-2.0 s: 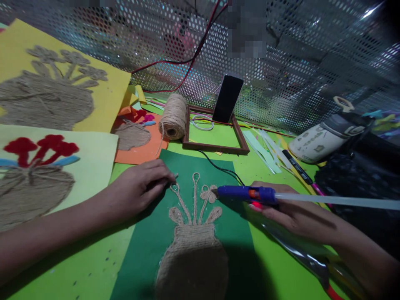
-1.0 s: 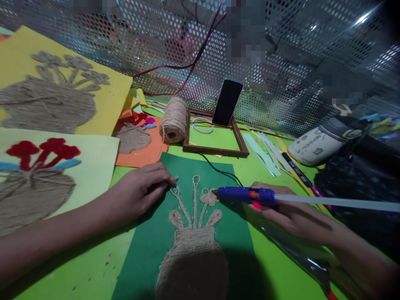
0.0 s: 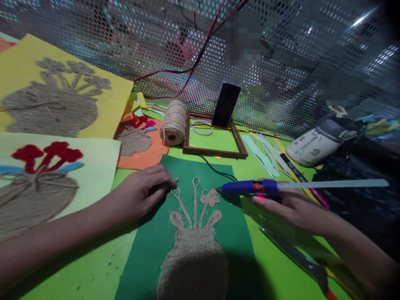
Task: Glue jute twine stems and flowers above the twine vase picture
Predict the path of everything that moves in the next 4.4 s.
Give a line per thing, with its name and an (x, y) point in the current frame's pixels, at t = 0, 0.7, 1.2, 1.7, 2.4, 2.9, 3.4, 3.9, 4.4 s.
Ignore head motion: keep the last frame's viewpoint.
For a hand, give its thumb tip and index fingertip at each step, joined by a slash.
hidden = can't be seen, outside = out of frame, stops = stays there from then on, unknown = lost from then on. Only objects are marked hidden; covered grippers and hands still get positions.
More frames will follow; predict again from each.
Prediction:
blue hot glue gun: (252, 188) (252, 190) (251, 187) (250, 186) (249, 187) (249, 185) (253, 183) (260, 186) (243, 197)
jute twine strand: (176, 180) (176, 181) (176, 182) (176, 181) (176, 182) (175, 181) (177, 183) (179, 180) (194, 187)
left hand: (168, 186)/(175, 189) (167, 186)/(175, 189) (169, 186)/(175, 189) (167, 186)/(174, 189) (167, 187)/(175, 190) (167, 187)/(175, 189) (167, 188)/(175, 190) (169, 187)/(177, 185) (190, 188)/(192, 190)
right hand: (255, 201)/(250, 199) (255, 205)/(252, 205) (252, 199)/(262, 211) (252, 199)/(255, 207) (252, 199)/(255, 207) (249, 197)/(253, 205) (255, 195)/(254, 200) (262, 204)/(258, 207) (243, 214)/(255, 222)

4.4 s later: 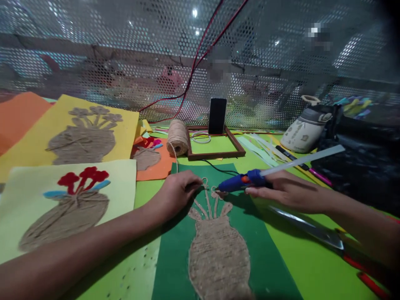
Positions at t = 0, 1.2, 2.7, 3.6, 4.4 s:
blue hot glue gun: (245, 181) (241, 180) (242, 179) (262, 157) (259, 158)
jute twine strand: (204, 185) (205, 188) (205, 187) (205, 188) (218, 181)
left hand: (201, 186)/(203, 188) (201, 185)/(203, 190) (201, 185)/(202, 191) (202, 186)/(203, 190) (216, 179)/(218, 183)
right hand: (248, 193)/(261, 200) (244, 191)/(254, 198) (245, 189)/(250, 195) (263, 167)/(265, 176) (266, 166)/(254, 154)

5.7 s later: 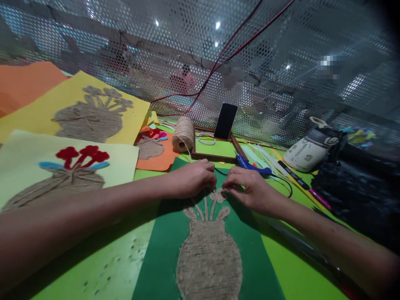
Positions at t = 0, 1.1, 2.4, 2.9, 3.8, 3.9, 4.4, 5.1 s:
left hand: (216, 183)/(212, 190) (217, 183)/(213, 190) (215, 184)/(211, 187) (215, 184)/(211, 188) (208, 188)/(208, 193) (208, 188)/(207, 194) (200, 191)/(202, 196) (201, 194)/(200, 199)
right hand: (225, 188)/(224, 193) (224, 191)/(215, 194) (221, 197)/(216, 204) (225, 192)/(216, 194) (228, 189)/(218, 191) (225, 191)/(215, 194) (221, 195)/(212, 196) (223, 190)/(216, 190)

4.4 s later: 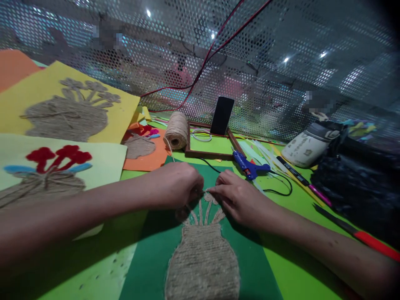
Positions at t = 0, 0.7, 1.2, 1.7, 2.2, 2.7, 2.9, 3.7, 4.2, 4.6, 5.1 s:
left hand: (194, 192)/(196, 196) (195, 195)/(194, 200) (197, 195)/(198, 200) (208, 189)/(207, 193) (207, 186)/(204, 188) stops
right hand: (216, 196)/(207, 196) (219, 190)/(211, 190) (216, 194)/(208, 196) (216, 193)/(212, 200) (218, 194)/(209, 199) (216, 191)/(214, 195) (214, 195)/(211, 202) (215, 198)/(217, 207) (215, 199)/(212, 204) stops

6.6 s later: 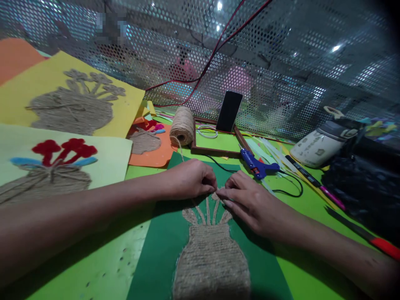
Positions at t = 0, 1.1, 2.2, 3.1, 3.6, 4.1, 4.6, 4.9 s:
left hand: (212, 190)/(215, 193) (208, 188)/(216, 191) (211, 186)/(209, 189) (205, 184)/(202, 189) (206, 184)/(204, 189) (207, 187)/(203, 192) (206, 192)/(201, 195) (215, 193)/(207, 199)
right hand: (226, 202)/(218, 203) (231, 193)/(221, 193) (228, 196)/(218, 194) (239, 192)/(220, 181) (232, 196)/(216, 190) (241, 189)/(223, 176) (236, 197)/(217, 183) (236, 198)/(216, 183)

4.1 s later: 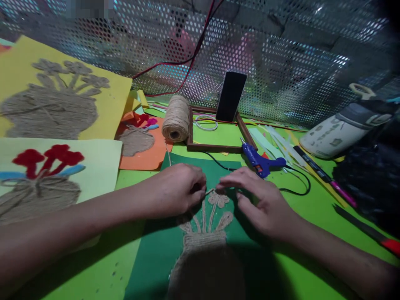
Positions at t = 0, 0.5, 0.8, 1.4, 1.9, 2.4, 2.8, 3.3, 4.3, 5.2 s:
blue hot glue gun: (259, 162) (259, 162) (259, 162) (259, 162) (259, 162) (259, 162) (259, 162) (259, 162) (259, 162) (325, 140)
left hand: (203, 192)/(198, 196) (202, 198)/(196, 201) (211, 199)/(203, 205) (207, 192)/(201, 199) (215, 197)/(204, 207) (214, 200)/(209, 207) (211, 201)/(211, 206) (215, 202)/(212, 208) (215, 190)/(205, 193) (210, 185)/(204, 188)
right hand: (239, 195)/(220, 183) (234, 203)/(212, 190) (234, 204)/(212, 188) (237, 194)/(220, 180) (233, 199)/(213, 185) (231, 202)/(212, 195) (245, 192)/(223, 177) (233, 203)/(213, 193) (330, 172)/(335, 194) (309, 157)/(296, 155)

